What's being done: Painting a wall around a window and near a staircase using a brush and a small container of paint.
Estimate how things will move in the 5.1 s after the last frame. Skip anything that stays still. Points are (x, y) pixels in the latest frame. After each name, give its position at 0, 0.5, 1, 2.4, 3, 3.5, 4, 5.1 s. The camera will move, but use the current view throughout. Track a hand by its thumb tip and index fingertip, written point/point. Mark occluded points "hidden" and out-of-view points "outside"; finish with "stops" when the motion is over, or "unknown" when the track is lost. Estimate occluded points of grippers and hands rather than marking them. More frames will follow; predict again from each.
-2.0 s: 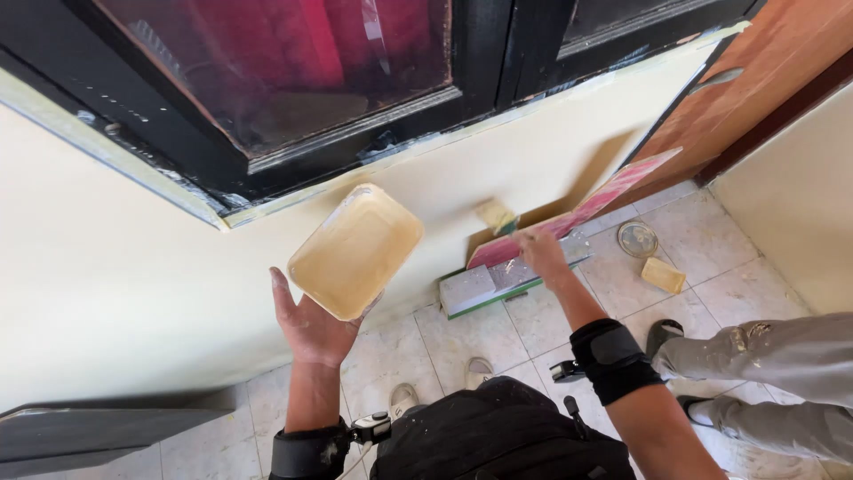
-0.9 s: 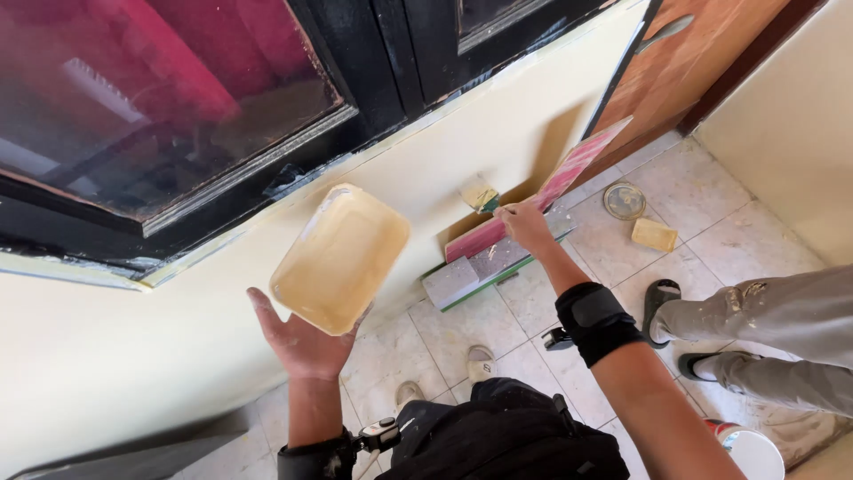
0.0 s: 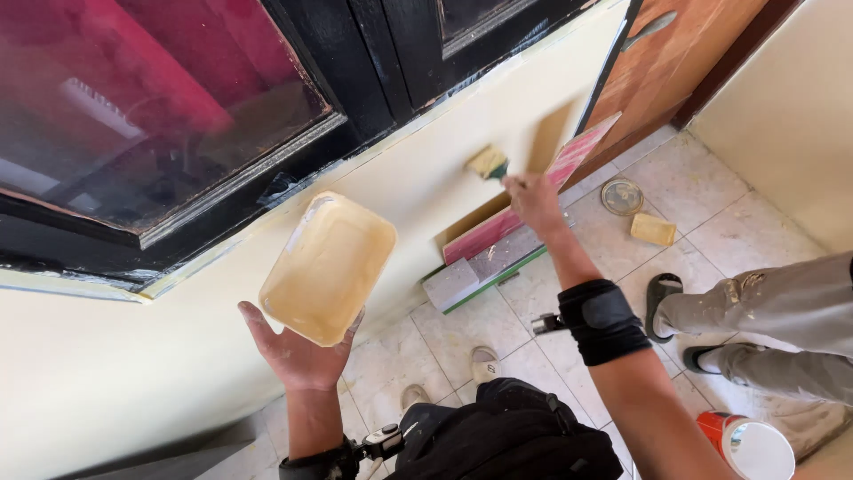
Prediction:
small rectangular cream paint container: (328, 268) (339, 249) (336, 231) (373, 225) (337, 251) (372, 300) (344, 335) outside
green-handled paintbrush: (497, 171) (509, 167) (514, 134) (564, 102) (520, 208) (478, 237) (383, 338) (220, 477)
left hand: (239, 310)/(299, 259) (249, 289)/(308, 241) (243, 270)/(303, 218) (280, 261)/(343, 215) (247, 293)/(311, 244) (292, 328)/(342, 291) (268, 373)/(312, 328) outside
right hand: (506, 180)/(512, 195) (520, 173)/(522, 178) (523, 146)/(524, 162) (574, 126)/(565, 141) (530, 218)/(532, 221) (503, 242)/(502, 242) (404, 331)/(418, 313) (251, 462)/(227, 457)

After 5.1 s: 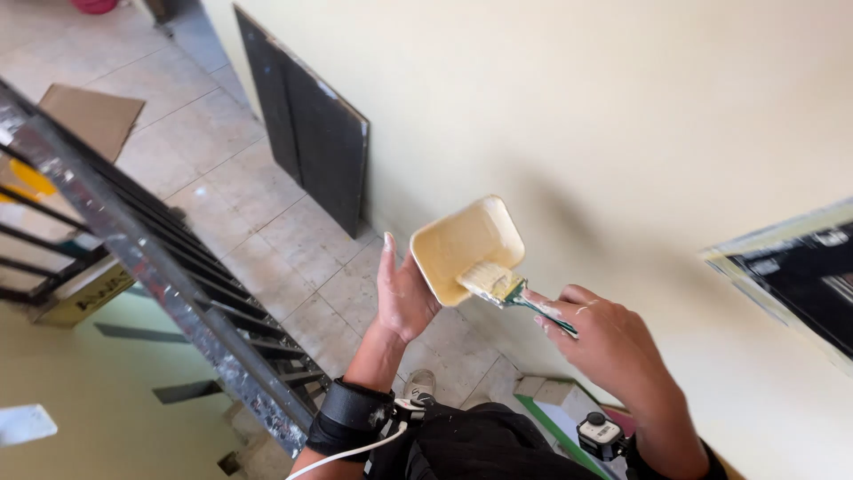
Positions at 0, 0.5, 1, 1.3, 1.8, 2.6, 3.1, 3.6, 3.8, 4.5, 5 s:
small rectangular cream paint container: (467, 249) (335, 201) (302, 199) (257, 183) (196, 101) (284, 44) (312, 34) (310, 6) (311, 7) outside outside
green-handled paintbrush: (513, 293) (447, 242) (382, 231) (391, 211) (402, 179) (392, 167) (436, 62) (430, 27) outside outside (430, 29)
left hand: (383, 236)/(442, 229) (245, 226)/(314, 194) (205, 232)/(283, 197) (157, 220)/(237, 183) (85, 75)/(176, 87) outside/(294, 27) outside/(325, 19) outside outside outside outside
right hand: (544, 323)/(526, 293) (479, 275)/(458, 241) (408, 240)/(398, 243) (412, 220)/(402, 219) (414, 191)/(412, 188) (383, 178)/(394, 186) (414, 78)/(423, 86) (412, 41)/(419, 50) outside/(427, 12) outside (415, 41)/(424, 52)

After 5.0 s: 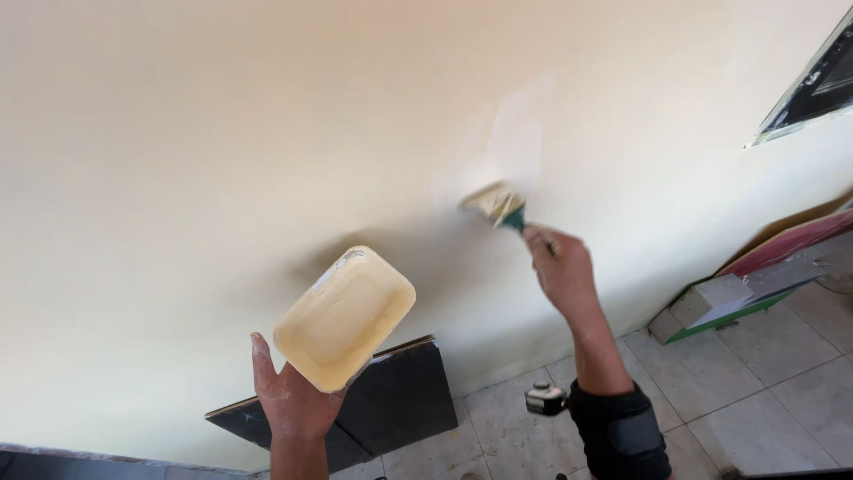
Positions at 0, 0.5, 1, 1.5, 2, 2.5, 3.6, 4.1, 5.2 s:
small rectangular cream paint container: (344, 319) (353, 316) (372, 309) (355, 331) (354, 338) (365, 338) (358, 335) (335, 341) (371, 343)
green-handled paintbrush: (512, 216) (525, 277) (544, 141) (477, 257) (492, 292) (482, 217) (478, 213) (469, 295) (435, 314)
left hand: (250, 342)/(317, 312) (261, 336)/(329, 305) (282, 334)/(348, 301) (272, 361)/(332, 324) (270, 367)/(331, 334) (281, 367)/(343, 334) (271, 361)/(336, 329) (250, 368)/(315, 335) (290, 355)/(350, 334)
right hand: (528, 236)/(523, 234) (540, 280)/(539, 283) (562, 170)/(549, 164) (493, 267)/(485, 273) (500, 295)/(504, 284) (506, 250)/(506, 221) (494, 240)/(494, 215) (480, 304)/(484, 301) (464, 323)/(459, 308)

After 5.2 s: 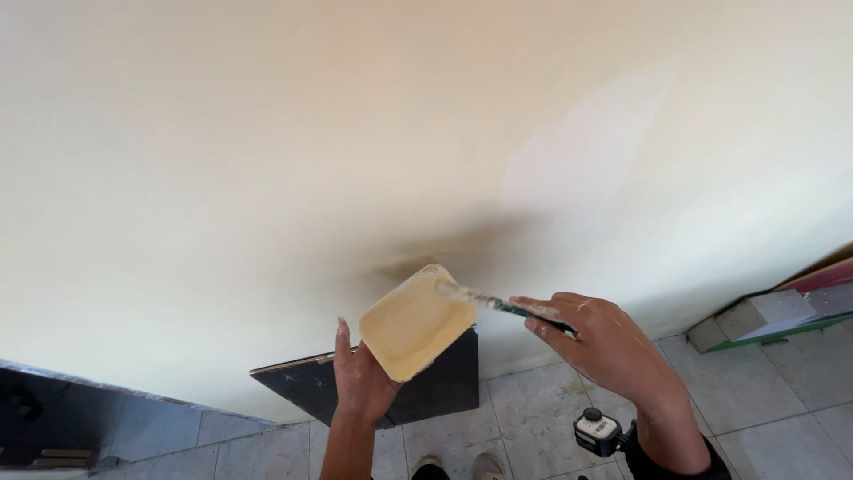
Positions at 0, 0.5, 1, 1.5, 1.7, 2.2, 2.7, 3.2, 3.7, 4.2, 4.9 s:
small rectangular cream paint container: (417, 323) (420, 326) (422, 327) (360, 315) (332, 315) (335, 314) (332, 299) (364, 283) (400, 275) (415, 275) (409, 278)
green-handled paintbrush: (496, 304) (446, 354) (443, 366) (416, 340) (422, 339) (417, 338) (553, 270) (593, 236) (652, 117) (544, 272) (554, 270)
left hand: (337, 323)/(396, 310) (342, 317)/(392, 300) (346, 325)/(396, 306) (281, 351)/(336, 313) (255, 361)/(311, 315) (256, 363)/(314, 317) (239, 339)/(315, 295) (269, 311)/(344, 273) (306, 295)/(378, 267) (323, 292)/(394, 268) (316, 299)/(387, 273)
right hand: (528, 318)/(521, 300) (472, 357)/(460, 346) (472, 381)/(467, 366) (451, 364)/(427, 337) (457, 364)/(431, 334) (442, 341)/(433, 339) (569, 302)/(569, 277) (603, 257)/(606, 246) (659, 154)/(658, 130) (558, 277)/(556, 272) (566, 277)/(571, 271)

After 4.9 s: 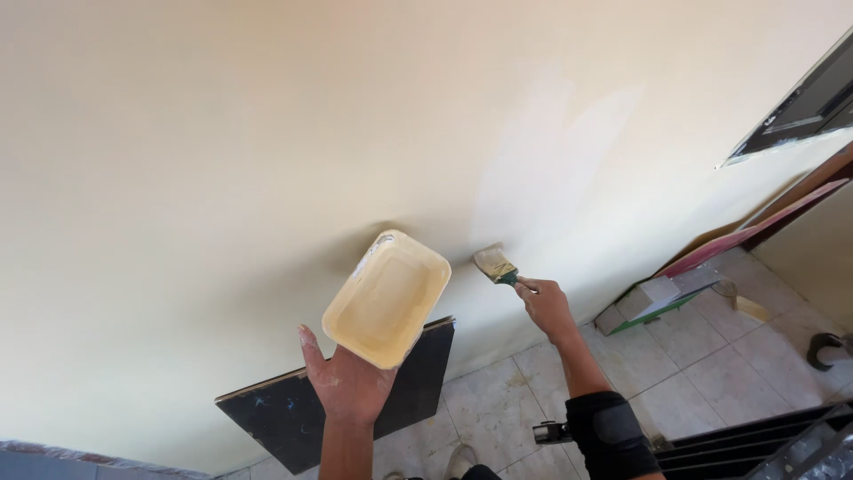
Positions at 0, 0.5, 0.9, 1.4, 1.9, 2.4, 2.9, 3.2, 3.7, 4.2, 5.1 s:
small rectangular cream paint container: (386, 299) (405, 282) (411, 293) (404, 295) (398, 296) (409, 288) (408, 297) (405, 295) (406, 291) (391, 300) (393, 330)
green-handled paintbrush: (508, 276) (618, 76) (511, 259) (529, 191) (605, 97) (532, 247) (665, 11) (528, 227) outside (518, 272) (440, 330)
left hand: (296, 334)/(362, 298) (312, 311)/(380, 278) (322, 315)/(387, 289) (316, 321)/(379, 290) (312, 324)/(376, 294) (320, 312)/(385, 286) (324, 315)/(387, 291) (322, 314)/(385, 292) (319, 313)/(384, 288) (306, 327)/(368, 298) (321, 353)/(358, 325)
right hand: (520, 280)/(521, 274) (636, 99)/(624, 80) (524, 266)/(519, 265) (548, 210)/(539, 199) (619, 124)/(605, 117) (551, 248)/(544, 247) (684, 44)/(666, 32) (548, 236)/(539, 238) (642, 39)/(627, 25) (532, 281)/(526, 280) (482, 329)/(464, 329)

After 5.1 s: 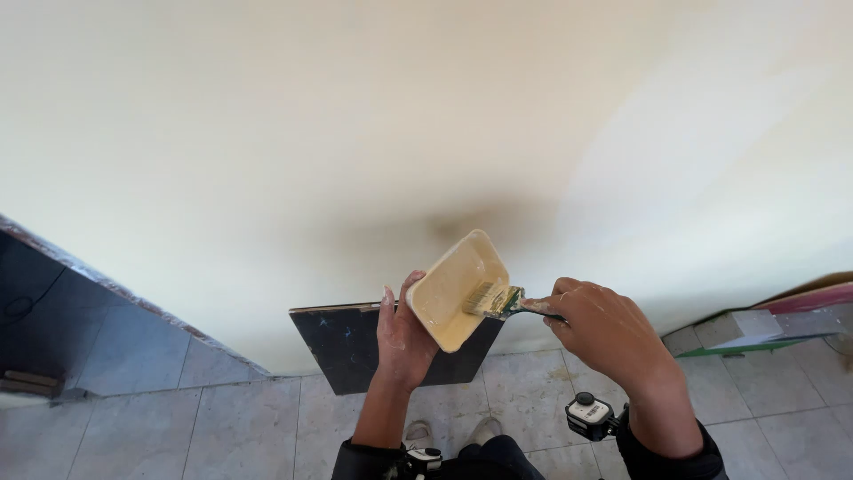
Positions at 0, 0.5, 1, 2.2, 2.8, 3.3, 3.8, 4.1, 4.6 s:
small rectangular cream paint container: (458, 289) (445, 288) (438, 282) (407, 267) (368, 277) stops
green-handled paintbrush: (509, 304) (488, 312) (476, 317) (510, 306) (535, 297) (521, 273) (562, 221) (494, 306) (514, 248)
left hand: (385, 289)/(425, 274) (368, 288)/(412, 270) (361, 288)/(405, 266) (327, 305)/(369, 263) (283, 327)/(340, 281) (276, 324)/(333, 279) (289, 322)/(345, 280) stops
right hand: (555, 317)/(534, 311) (526, 323)/(500, 308) (512, 332)/(491, 315) (541, 331)/(529, 307) (550, 322)/(548, 312) (527, 291)/(534, 275) (560, 253)/(567, 232) (503, 311)/(506, 298) (520, 270)/(526, 252)

